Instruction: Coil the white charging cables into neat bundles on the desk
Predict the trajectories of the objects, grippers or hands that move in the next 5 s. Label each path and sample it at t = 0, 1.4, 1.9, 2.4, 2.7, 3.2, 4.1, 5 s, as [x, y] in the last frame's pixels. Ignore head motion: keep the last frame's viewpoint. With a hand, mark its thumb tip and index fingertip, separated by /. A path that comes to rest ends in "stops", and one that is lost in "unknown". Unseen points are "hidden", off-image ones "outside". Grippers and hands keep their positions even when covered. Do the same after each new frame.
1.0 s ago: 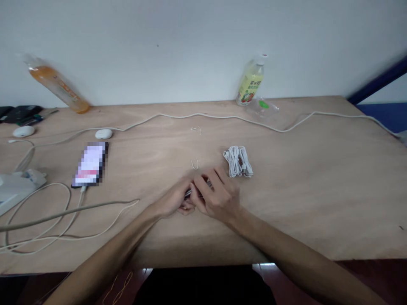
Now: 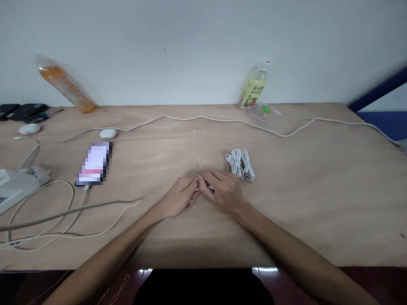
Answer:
white charging cable: [201, 187] [210, 178] [211, 177] [207, 177] [207, 178] [208, 178] stops
left hand: [206, 175]/[194, 197] [214, 182]/[215, 189] [213, 177]/[199, 194] [209, 171]/[193, 192] [207, 171]/[200, 192] [206, 175]/[201, 191] [207, 184]/[209, 184] [206, 183]/[208, 184]
right hand: [200, 176]/[201, 185] [206, 165]/[212, 178] [205, 167]/[210, 177] [199, 173]/[203, 175] [202, 169]/[204, 176] [204, 169]/[206, 177] [209, 166]/[217, 182] [210, 166]/[212, 184]

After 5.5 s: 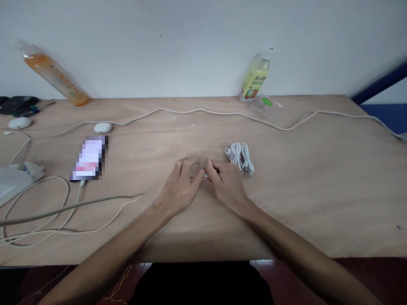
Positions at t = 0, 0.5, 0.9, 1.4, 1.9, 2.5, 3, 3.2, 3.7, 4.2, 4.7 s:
white charging cable: [207, 175] [208, 176] [208, 177] [203, 175] [208, 175] [207, 176] [204, 177] [204, 178] [206, 177] [203, 166] [181, 149]
left hand: [200, 176]/[204, 170] [202, 176]/[204, 167] [201, 178]/[201, 179] [209, 176]/[210, 188] [202, 175]/[202, 176] [203, 177]/[202, 175] [205, 179]/[204, 181] [206, 180]/[208, 186] [205, 179]/[202, 177] [199, 173]/[199, 177] [181, 154]/[180, 166]
right hand: [205, 160]/[213, 180] [205, 161]/[213, 179] [204, 164]/[216, 178] [203, 160]/[213, 179] [203, 158]/[215, 178] [201, 160]/[215, 178] [201, 163]/[210, 180] [203, 163]/[211, 181] [203, 162]/[215, 179] [214, 148]/[202, 166] [197, 166]/[195, 168]

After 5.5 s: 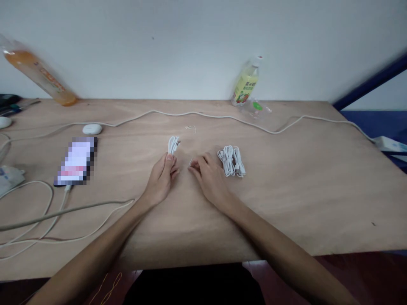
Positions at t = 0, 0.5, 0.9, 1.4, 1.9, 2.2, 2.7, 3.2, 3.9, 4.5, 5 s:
white charging cable: [172, 150] [173, 151] [173, 151] [174, 151] [174, 151] [175, 151] [175, 151] [174, 151] [183, 156] [186, 158] [188, 158]
left hand: [177, 151]/[170, 168] [178, 149]/[172, 167] [179, 150]/[173, 167] [180, 150]/[174, 167] [181, 152]/[174, 168] [181, 153]/[174, 169] [181, 150]/[174, 169] [180, 152]/[173, 169] [187, 160]/[182, 176] [190, 162]/[186, 177] [192, 163]/[190, 175]
right hand: [190, 167]/[189, 167] [195, 164]/[191, 166] [191, 166]/[191, 166] [199, 163]/[195, 164] [197, 164]/[196, 164] [202, 165]/[194, 167] [197, 166]/[192, 168] [193, 165]/[191, 167] [189, 164]/[188, 168] stops

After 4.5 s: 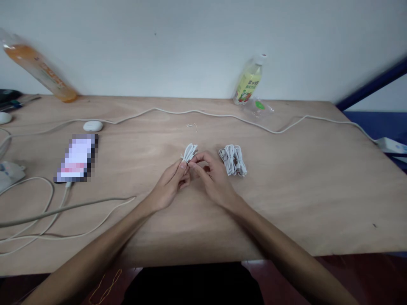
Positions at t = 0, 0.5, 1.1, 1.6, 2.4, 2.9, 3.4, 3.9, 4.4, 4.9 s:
white charging cable: [188, 157] [189, 157] [191, 158] [191, 160] [193, 162] [192, 161] [194, 166] [190, 170] [193, 164] [190, 166]
left hand: [192, 161]/[187, 175] [194, 161]/[191, 174] [194, 163]/[195, 175] [194, 164]/[186, 180] [193, 164]/[189, 177] [192, 162]/[187, 172] [191, 172]/[192, 175] [190, 173]/[192, 175] [188, 172]/[189, 178] [192, 162]/[194, 171]
right hand: [191, 162]/[188, 166] [190, 164]/[191, 165] [188, 164]/[197, 160] [188, 167]/[191, 149] [189, 168]/[194, 154] [188, 167]/[194, 154] [192, 168]/[190, 159] [192, 165]/[190, 170] [193, 168]/[190, 176] [194, 168]/[190, 172]

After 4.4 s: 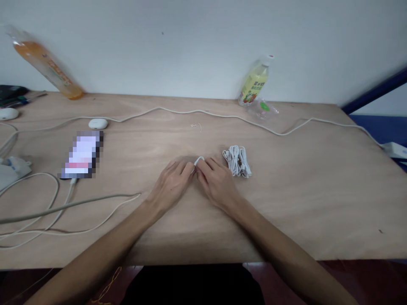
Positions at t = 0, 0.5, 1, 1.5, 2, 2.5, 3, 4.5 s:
left hand: [192, 172]/[192, 177] [197, 161]/[198, 170] [199, 164]/[200, 164] [199, 165]/[198, 161] [201, 168]/[195, 161] [200, 170]/[198, 163] [197, 163]/[195, 164] [188, 170]/[200, 174]
right hand: [197, 168]/[193, 175] [198, 168]/[194, 172] [201, 166]/[198, 175] [198, 165]/[203, 178] [197, 162]/[205, 176] [197, 165]/[201, 172] [200, 166]/[202, 178] [196, 163]/[204, 175]

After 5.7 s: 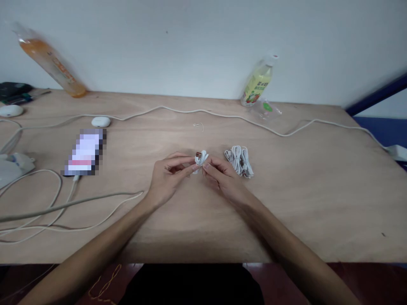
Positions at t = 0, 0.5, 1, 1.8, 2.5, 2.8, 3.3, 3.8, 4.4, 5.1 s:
left hand: [200, 166]/[201, 160] [199, 165]/[199, 159] [197, 167]/[202, 161] [198, 163]/[198, 160] [200, 163]/[200, 159] [199, 162]/[198, 157] [203, 166]/[201, 168] [200, 167]/[201, 163] [202, 165]/[200, 165] [202, 166]/[207, 154]
right hand: [200, 162]/[204, 176] [202, 162]/[205, 168] [200, 162]/[207, 173] [203, 160]/[202, 168] [202, 163]/[203, 168] [203, 166]/[202, 164] [204, 166]/[205, 171] [202, 161]/[208, 172] [210, 155]/[207, 168] [205, 159]/[205, 154]

